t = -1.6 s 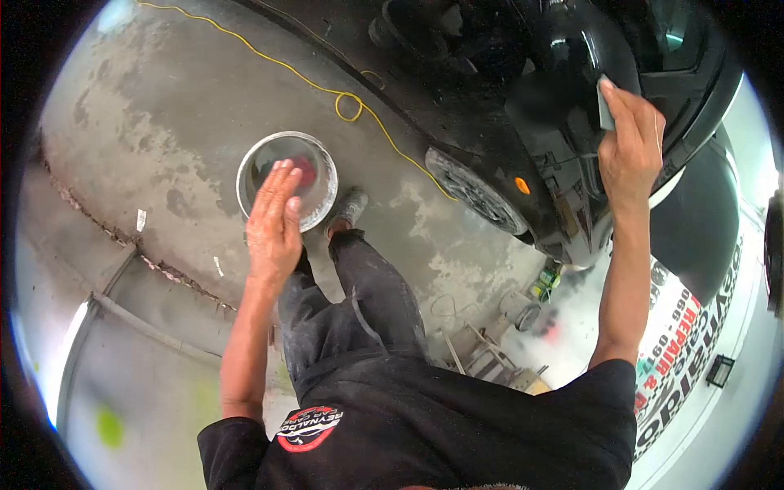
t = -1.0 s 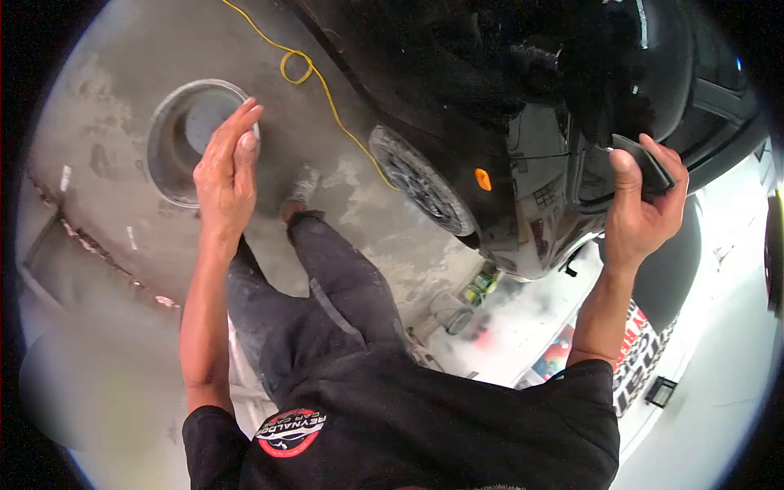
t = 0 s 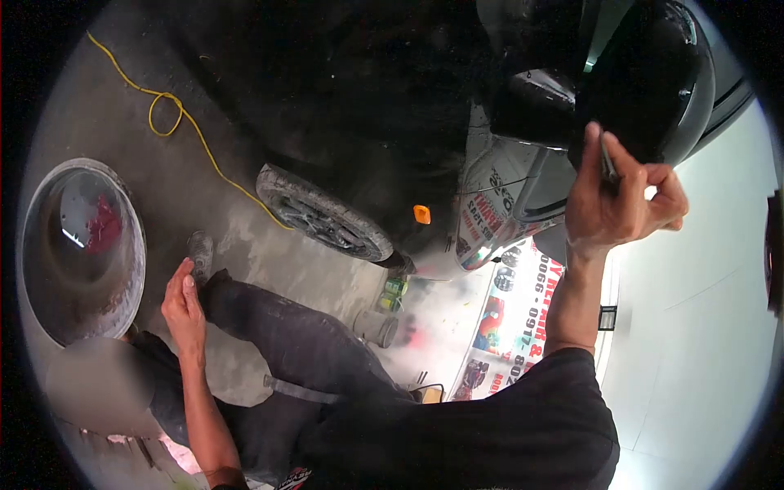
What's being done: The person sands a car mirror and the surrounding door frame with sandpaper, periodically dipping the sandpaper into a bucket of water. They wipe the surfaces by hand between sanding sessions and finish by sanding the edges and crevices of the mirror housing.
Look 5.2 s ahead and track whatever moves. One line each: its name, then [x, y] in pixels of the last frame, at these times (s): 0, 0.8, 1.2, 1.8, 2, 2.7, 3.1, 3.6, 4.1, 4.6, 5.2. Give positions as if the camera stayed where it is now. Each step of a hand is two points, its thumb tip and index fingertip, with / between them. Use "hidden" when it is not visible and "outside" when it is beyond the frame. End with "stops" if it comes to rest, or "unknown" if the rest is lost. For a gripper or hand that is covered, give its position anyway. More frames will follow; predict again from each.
folded gray sandpaper: [608, 165] [678, 130] [710, 101] [688, 17] [684, 24] [643, 167] [652, 200] [572, 268] [570, 285] [639, 242] [696, 162]
left hand: [185, 275]/[185, 263] [176, 270]/[177, 266] [169, 268]/[173, 263] [163, 267]/[168, 263] [161, 266]/[166, 263] [172, 266]/[173, 263] [191, 272]/[191, 271] [550, 236]/[537, 134] [646, 205]/[630, 137] [605, 250]/[609, 200] [557, 264]/[568, 204]
right hand: [581, 136]/[599, 140] [652, 80]/[672, 92] [674, 51]/[690, 64] [655, 3]/[669, 8] [650, 9]/[668, 16] [616, 119]/[638, 124] [637, 164]/[658, 172] [552, 253]/[567, 248] [558, 277]/[568, 274] [629, 237]/[646, 236] [694, 155]/[703, 160]

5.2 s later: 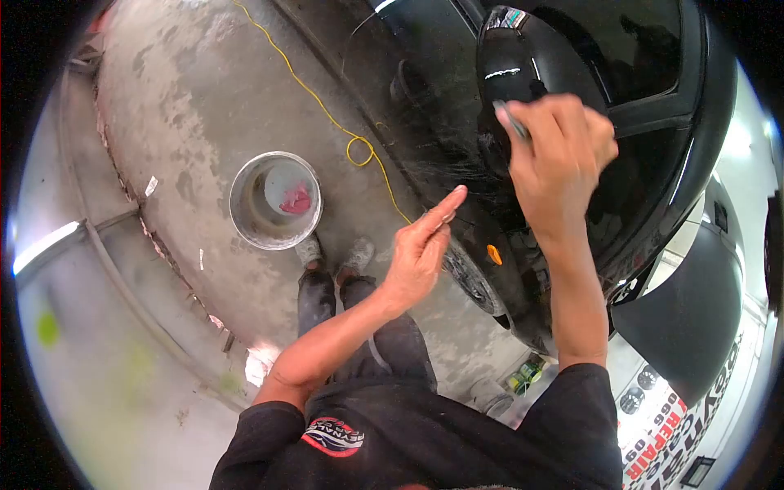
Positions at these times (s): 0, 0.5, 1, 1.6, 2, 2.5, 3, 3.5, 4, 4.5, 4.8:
folded gray sandpaper: [514, 122] [555, 152] [511, 36] [554, 22] [566, 153] [556, 252] [547, 197] [540, 188] stops
left hand: [444, 227]/[458, 194] [391, 216]/[412, 180] [385, 203]/[407, 169] [401, 182]/[425, 147] [500, 153]/[505, 96] [603, 188]/[624, 167] [588, 192]/[602, 177] [594, 186]/[597, 147] [604, 190]/[609, 156] [593, 183]/[591, 145] [593, 183]/[591, 146]
right hand: [510, 119]/[512, 116] [533, 131]/[545, 128] [496, 41]/[510, 37] [540, 28]/[555, 31] [570, 34]/[581, 35] [554, 243]/[553, 233] [545, 194]/[550, 190] [535, 199]/[548, 177] [533, 196]/[543, 178] [539, 198]/[547, 177] [541, 197]/[545, 175]

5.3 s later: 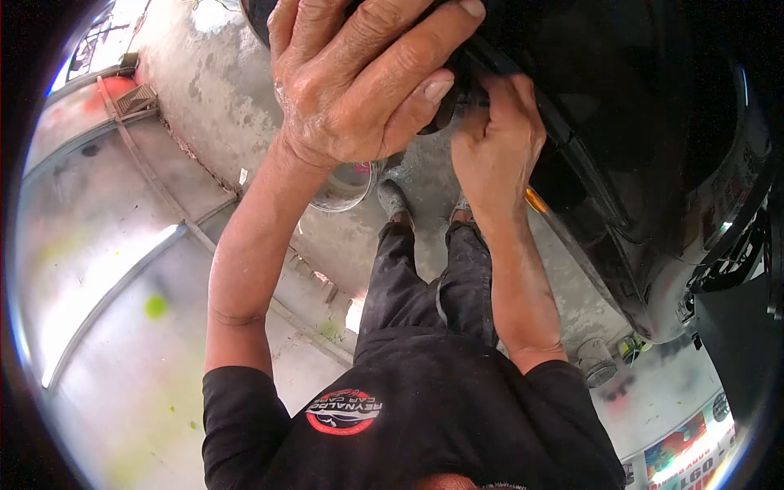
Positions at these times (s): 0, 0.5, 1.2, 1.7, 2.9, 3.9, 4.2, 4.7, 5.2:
folded gray sandpaper: [478, 93] [477, 96] [484, 98] [480, 95] [511, 175] [471, 119] [461, 125] [466, 123] [480, 114]
left hand: [438, 64]/[434, 9] [440, 61]/[437, 7] [442, 58]/[439, 3] [437, 63]/[437, 6] [473, 127]/[483, 84] [338, 193]/[347, 164] [334, 209]/[340, 184] [339, 210]/[346, 189] [377, 143]/[376, 107]
right hand: [488, 114]/[480, 80] [483, 110]/[479, 77] [483, 107]/[482, 83] [485, 110]/[478, 83] [499, 165]/[510, 154] [464, 118]/[476, 103] [460, 116]/[472, 100] [463, 111]/[469, 98] [464, 105]/[471, 92]

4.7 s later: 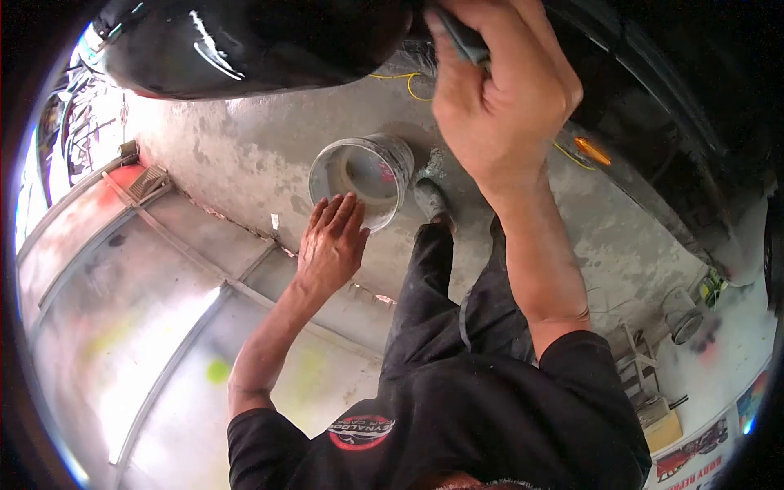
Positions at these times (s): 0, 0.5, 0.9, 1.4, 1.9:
folded gray sandpaper: [463, 37] [477, 16] [566, 137] [451, 155] [410, 206]
left hand: [360, 231]/[360, 203] [354, 127]/[334, 81] [422, 92]/[327, 56] [458, 218]/[402, 190] [393, 260]/[345, 169]
right hand: [450, 23]/outside [448, 14]/outside [549, 127]/[550, 107] [440, 165]/[441, 134] [431, 211]/[373, 179]

